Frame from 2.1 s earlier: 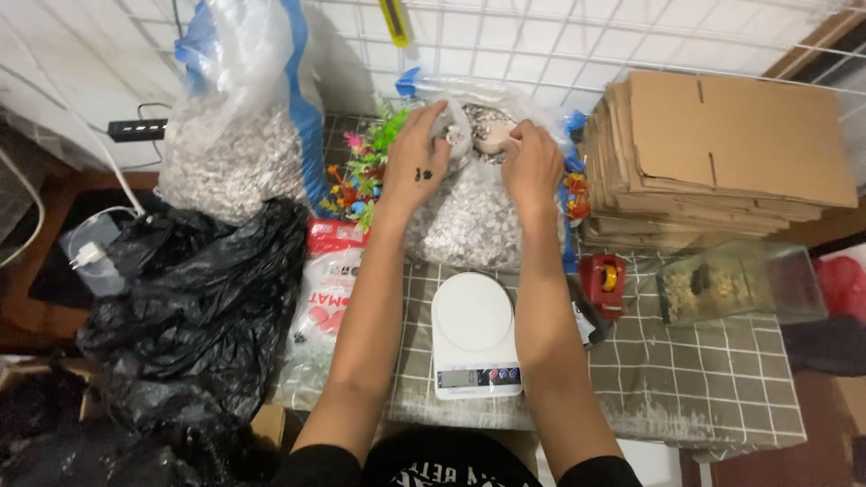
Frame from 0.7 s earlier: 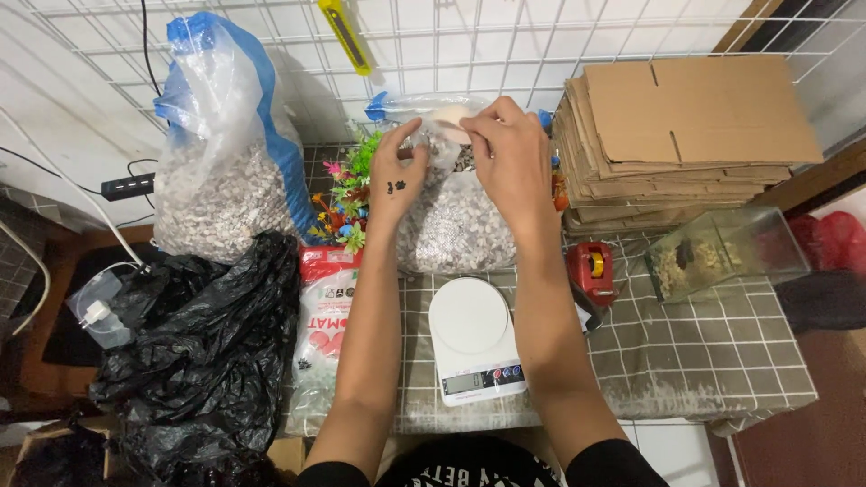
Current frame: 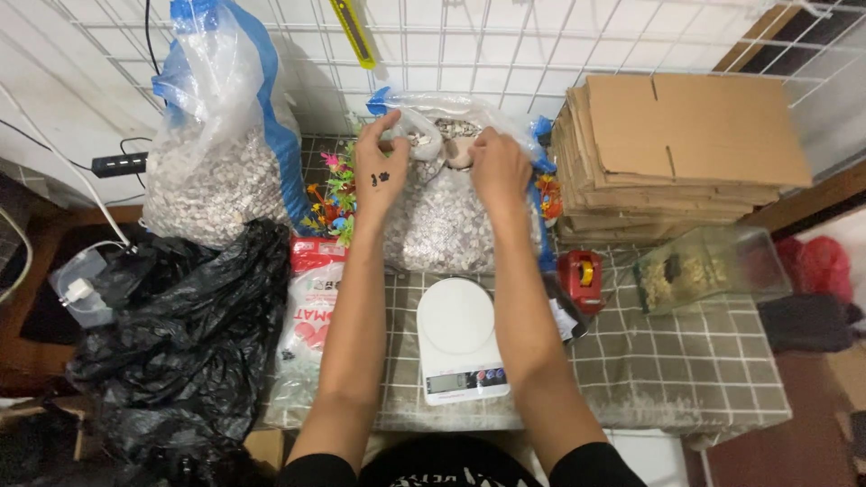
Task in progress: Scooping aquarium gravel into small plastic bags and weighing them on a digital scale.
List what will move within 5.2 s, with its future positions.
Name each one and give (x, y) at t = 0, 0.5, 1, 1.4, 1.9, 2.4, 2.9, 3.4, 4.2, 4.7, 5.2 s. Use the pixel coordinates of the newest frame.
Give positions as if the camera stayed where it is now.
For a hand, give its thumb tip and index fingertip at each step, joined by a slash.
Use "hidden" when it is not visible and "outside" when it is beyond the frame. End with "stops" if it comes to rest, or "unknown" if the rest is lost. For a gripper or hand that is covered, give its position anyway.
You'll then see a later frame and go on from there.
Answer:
pale pink plastic scoop: (460, 152) (462, 146) (484, 135) (453, 142) (464, 134) (489, 156) (480, 148) (500, 130) (477, 124) (480, 152) (496, 142)
small clear plastic bag of gravel: (421, 142) (419, 143) (434, 144) (431, 154) (437, 149) (444, 151) (426, 149) (432, 139) (440, 145) (421, 143) (435, 144)
left hand: (400, 140)/(399, 112) (406, 144)/(406, 118) (422, 154)/(420, 121) (428, 161)/(426, 124) (432, 163)/(427, 132) (460, 177)/(455, 154) (415, 139)/(417, 139) (432, 145)/(431, 140) (431, 144)/(436, 142) (411, 136)/(412, 133) (408, 146)/(415, 123)
right hand: (470, 154)/(472, 154) (477, 149)/(476, 152) (502, 137)/(513, 142) (466, 153)/(476, 152) (474, 150)/(477, 139) (500, 160)/(502, 159) (485, 149)/(487, 149) (521, 126)/(524, 126) (492, 131)/(494, 119) (483, 169)/(492, 173) (502, 157)/(507, 155)

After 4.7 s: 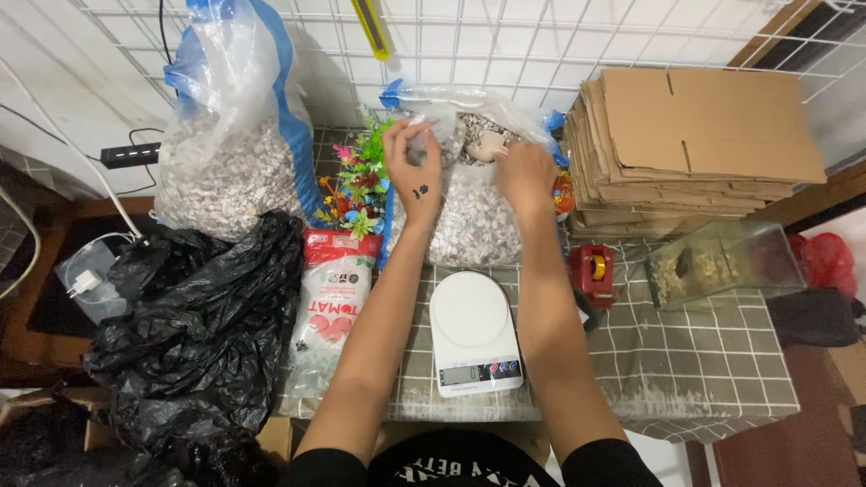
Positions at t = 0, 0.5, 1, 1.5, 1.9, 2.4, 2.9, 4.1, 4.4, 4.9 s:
pale pink plastic scoop: (492, 146) (526, 134) (485, 133) (494, 114) (503, 116) (488, 149) hidden outside stops
small clear plastic bag of gravel: (437, 137) (451, 137) (454, 143) (455, 135) (459, 135) (446, 138) (477, 146) (502, 224) (473, 244) (472, 268)
left hand: (427, 129)/(428, 127) (424, 140)/(431, 117) (440, 139)/(445, 105) (436, 154)/(447, 122) (457, 151)/(459, 125) (422, 121)/(430, 117) (468, 130)/(443, 95) (486, 360)/(487, 296) (462, 274)/(423, 224) (467, 289)/(436, 233)
right hand: (496, 163)/(504, 167) (517, 151)/(523, 149) (480, 143)/(486, 130) (482, 135)/(483, 111) (504, 135)/(514, 135) (486, 165)/(513, 161) (466, 155)/(473, 128) (512, 214)/(519, 195) (476, 236)/(488, 215) (475, 255)/(475, 244)

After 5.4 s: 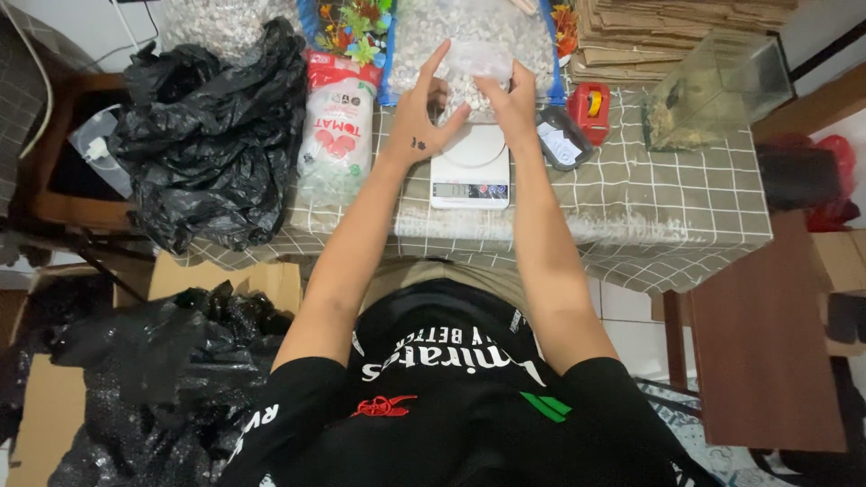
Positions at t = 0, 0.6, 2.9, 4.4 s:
pale pink plastic scoop: (524, 5) (524, 5) (524, 5) (498, 16)
left hand: (468, 105)/(446, 44) (445, 89)/(440, 44) (436, 68)/(441, 37) (449, 67)/(454, 72)
right hand: (475, 75)/(478, 65) (520, 52)/(535, 13) outside (562, 22)/(580, 2)

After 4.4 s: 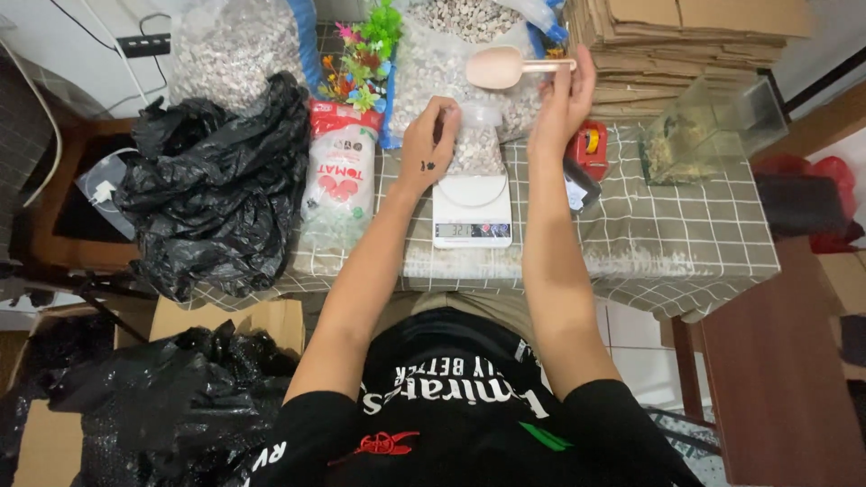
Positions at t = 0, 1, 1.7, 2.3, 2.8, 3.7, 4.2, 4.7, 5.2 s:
pale pink plastic scoop: (502, 68) (504, 92) (514, 118) (509, 112) (527, 84) (513, 94) (520, 115) (504, 127) (514, 118)
small clear plastic bag of gravel: (475, 142) (482, 144) (486, 147) (487, 145) (474, 151) (477, 147) (482, 158) stops
left hand: (455, 113)/(459, 117) (466, 120)/(467, 110) (503, 167)/(489, 109) (482, 161)/(498, 120) (470, 138)/(458, 125) (460, 120)/(467, 92) (492, 155)/(488, 109) (503, 175)/(491, 107) (502, 172)/(490, 131)
right hand: (561, 66)/(578, 47) (544, 72)/(564, 45) (549, 70)/(552, 46) (535, 76)/(539, 63) (584, 57)/(596, 57) (574, 71)/(566, 53) (568, 68)/(557, 61) (531, 74)/(523, 75) (544, 82)/(544, 86)

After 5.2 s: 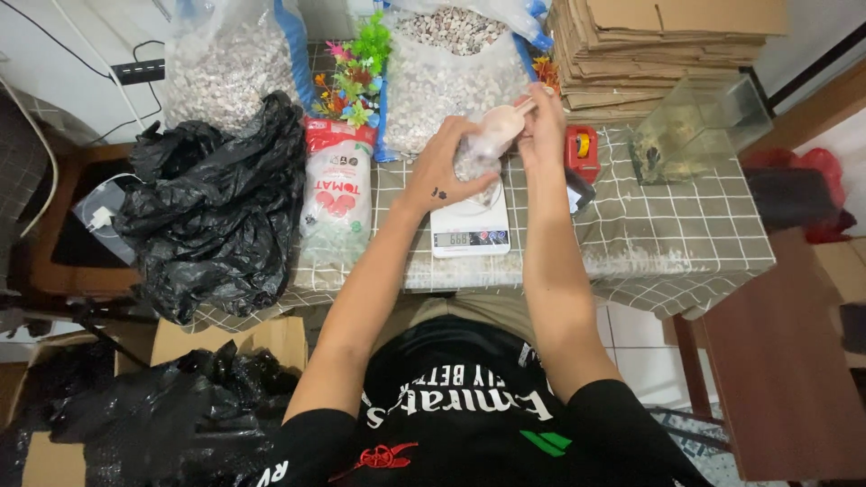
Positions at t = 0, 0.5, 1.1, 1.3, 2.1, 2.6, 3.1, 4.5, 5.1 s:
pale pink plastic scoop: (503, 123) (495, 33) (517, 99) (508, 114) (491, 135) (481, 138) (503, 104) (495, 128) (477, 137)
left hand: (494, 175)/(480, 136) (468, 141)/(462, 109) (427, 115)/(436, 109) (451, 130)/(452, 114) (498, 189)/(478, 113) (499, 178)/(486, 120) (460, 139)/(458, 141) (468, 141)/(469, 115) (498, 185)/(477, 112)
right hand: (530, 87)/(530, 92) (524, 29)/(524, 18) (581, 78)/(571, 63) (562, 76)/(550, 65) (518, 77)/(509, 54) (500, 92)/(498, 93) (553, 75)/(545, 81) (530, 73)/(525, 57) (496, 83)/(496, 74)

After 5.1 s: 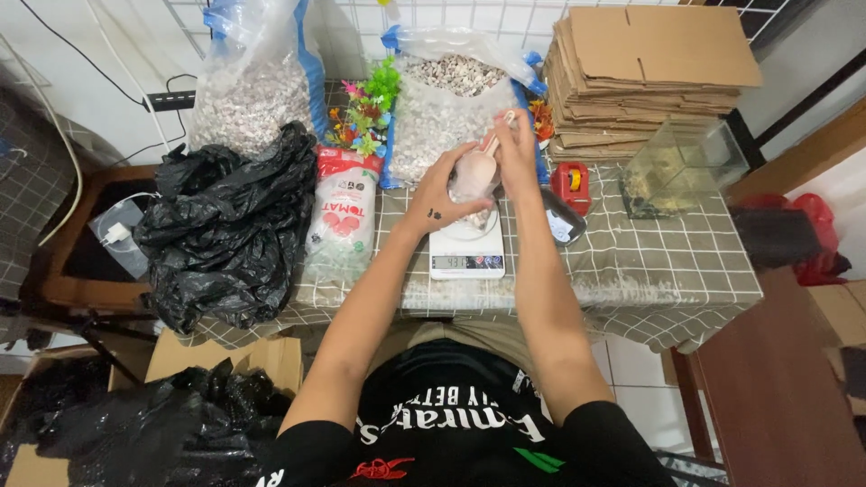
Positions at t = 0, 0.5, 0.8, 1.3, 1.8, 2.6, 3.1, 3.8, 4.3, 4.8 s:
pale pink plastic scoop: (478, 165) (480, 164) (497, 144) (502, 67) (496, 137) (487, 169) (482, 177) (494, 171) (486, 169) (503, 115)
left hand: (495, 208)/(478, 141) (491, 197)/(475, 151) (457, 162)/(460, 159) (427, 142)/(438, 139) (436, 150)/(446, 148) (453, 164)/(458, 168) (450, 160)/(458, 162) (497, 211)/(490, 156) (499, 220)/(486, 163) (491, 184)/(468, 148)
right hand: (496, 117)/(496, 110) (505, 120)/(504, 126) (538, 112)/(535, 112) (512, 74)/(512, 59) (551, 116)/(536, 108) (503, 116)/(487, 112) (492, 127)/(483, 130) (514, 116)/(508, 121) (507, 124)/(502, 131) (558, 102)/(557, 108)

